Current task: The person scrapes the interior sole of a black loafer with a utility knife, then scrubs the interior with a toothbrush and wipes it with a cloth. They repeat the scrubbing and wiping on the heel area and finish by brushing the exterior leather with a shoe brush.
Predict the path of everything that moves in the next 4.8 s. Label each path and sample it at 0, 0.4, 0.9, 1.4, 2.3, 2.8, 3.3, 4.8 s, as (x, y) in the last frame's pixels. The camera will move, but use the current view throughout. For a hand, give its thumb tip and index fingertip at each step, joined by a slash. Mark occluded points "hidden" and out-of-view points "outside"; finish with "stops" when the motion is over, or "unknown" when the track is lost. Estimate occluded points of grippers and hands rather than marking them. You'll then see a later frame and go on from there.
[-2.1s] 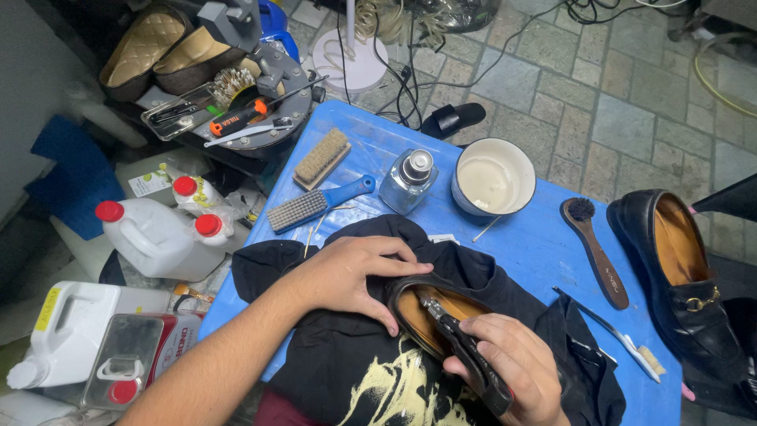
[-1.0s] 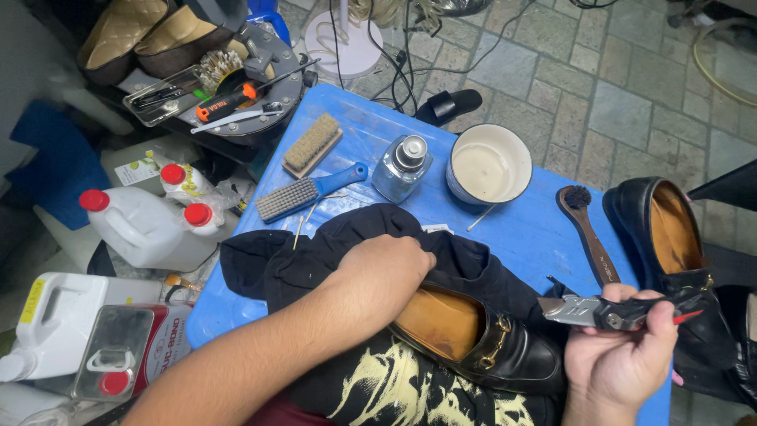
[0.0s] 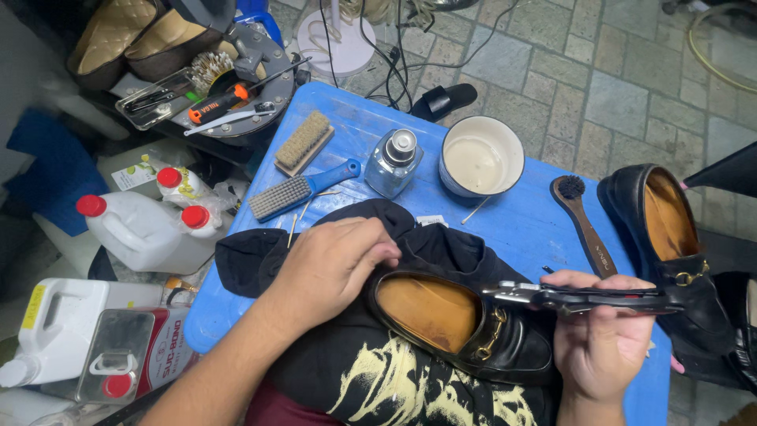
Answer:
black loafer with gold buckle: (461, 327) (455, 328) (449, 324) (453, 325) (453, 346) (463, 336) stops
black and red utility knife: (584, 298) (523, 332) (498, 334) (492, 330) (562, 306) (547, 317) (540, 321) (533, 328)
left hand: (392, 251)/(381, 255) (397, 349)/(419, 261) (402, 347)/(417, 256) (402, 349)/(416, 259) (450, 265)/(459, 261) (465, 237)/(470, 249) (467, 233)/(472, 249) (467, 231)/(473, 248)
right hand: (604, 304)/(602, 286) (514, 355)/(535, 316) (486, 345)/(505, 313) (482, 345)/(506, 312) (569, 319)/(581, 286) (513, 325)/(543, 301) (507, 328)/(536, 304) (502, 330)/(529, 308)

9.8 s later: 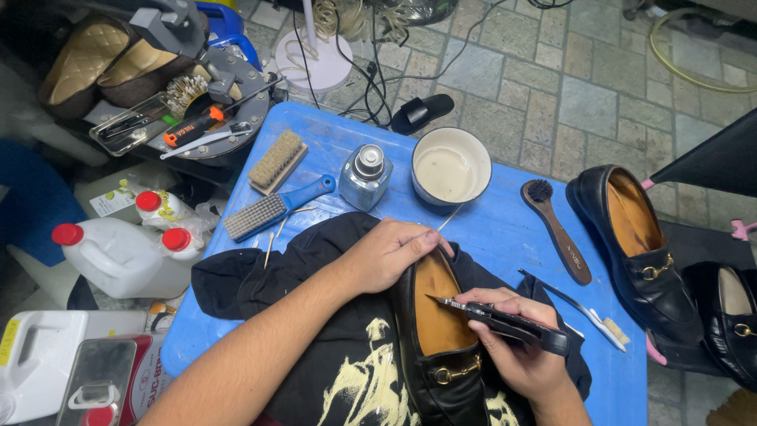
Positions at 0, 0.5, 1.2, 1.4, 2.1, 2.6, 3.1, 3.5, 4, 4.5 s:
black and red utility knife: (505, 323) (490, 322) (490, 321) (491, 320) stops
black and white toothbrush: (581, 308) (581, 308) (581, 308) (581, 308) (581, 308) (581, 308) (583, 231) (559, 244) (500, 303) (468, 305)
left hand: (433, 236)/(445, 254) (423, 224)/(448, 255) (427, 227)/(449, 255) stops
right hand: (471, 322)/(499, 299) (460, 316)/(483, 300) (460, 316)/(481, 299) (458, 315)/(481, 299) (458, 316)/(483, 296) (458, 316)/(483, 296) (459, 315)/(485, 294) stops

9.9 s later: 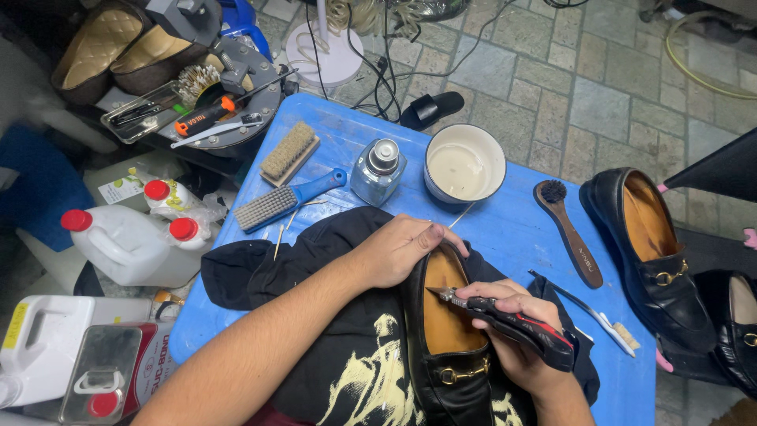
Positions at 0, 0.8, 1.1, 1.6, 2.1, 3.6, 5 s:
black loafer with gold buckle: (451, 338) (445, 337) (442, 342) (437, 343) (440, 323) (472, 345) (417, 301)
black and red utility knife: (511, 323) (614, 296) (618, 296) (582, 290) (532, 295) (569, 306) (545, 304)
black and white toothbrush: (591, 311) hidden hidden hidden hidden hidden (614, 254)
left hand: (443, 227)/(460, 253) (436, 290)/(458, 242) (421, 322)/(443, 253) (423, 265)/(449, 258) (381, 264)/(407, 243) (420, 383)/(462, 333) (394, 320)/(420, 243)
right hand: (470, 319)/(498, 298) (612, 310)/(609, 288) (605, 309)/(611, 284) (574, 296)/(599, 245) (543, 314)/(540, 267) (575, 293)/(571, 270) (635, 259)/(663, 259)

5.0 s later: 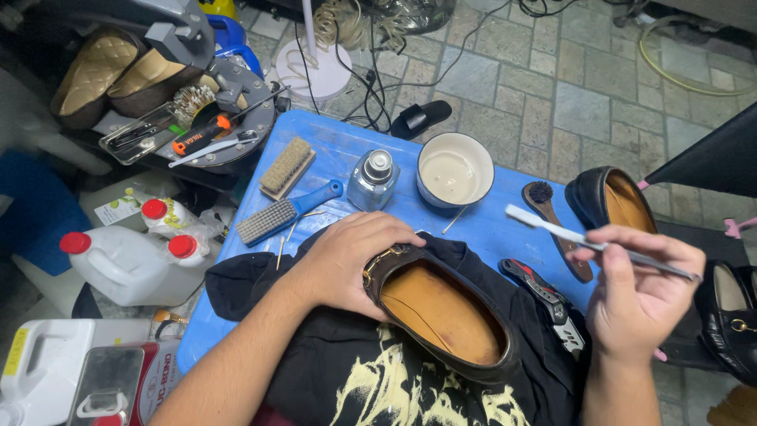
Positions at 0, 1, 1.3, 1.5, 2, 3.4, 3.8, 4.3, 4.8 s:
black loafer with gold buckle: (416, 298) (427, 288) (431, 289) (431, 289) (432, 286) (435, 284) stops
black and white toothbrush: (597, 247) (570, 253) (507, 310) (477, 310) (493, 291) (530, 320) (502, 287) (514, 332) (517, 287)
left hand: (395, 318)/(418, 243) (417, 337)/(431, 237) (421, 334)/(433, 239) (420, 333)/(433, 239) (420, 334)/(432, 241) (426, 342)/(433, 239) (428, 338)/(434, 240) stops
right hand: (616, 251)/(642, 250) (620, 274)/(603, 268) (543, 329)/(531, 317) (504, 327)/(491, 311) (504, 312)/(491, 297) (549, 339)/(534, 323) (519, 311)/(504, 296) (547, 348)/(533, 337) (522, 307)/(506, 299)

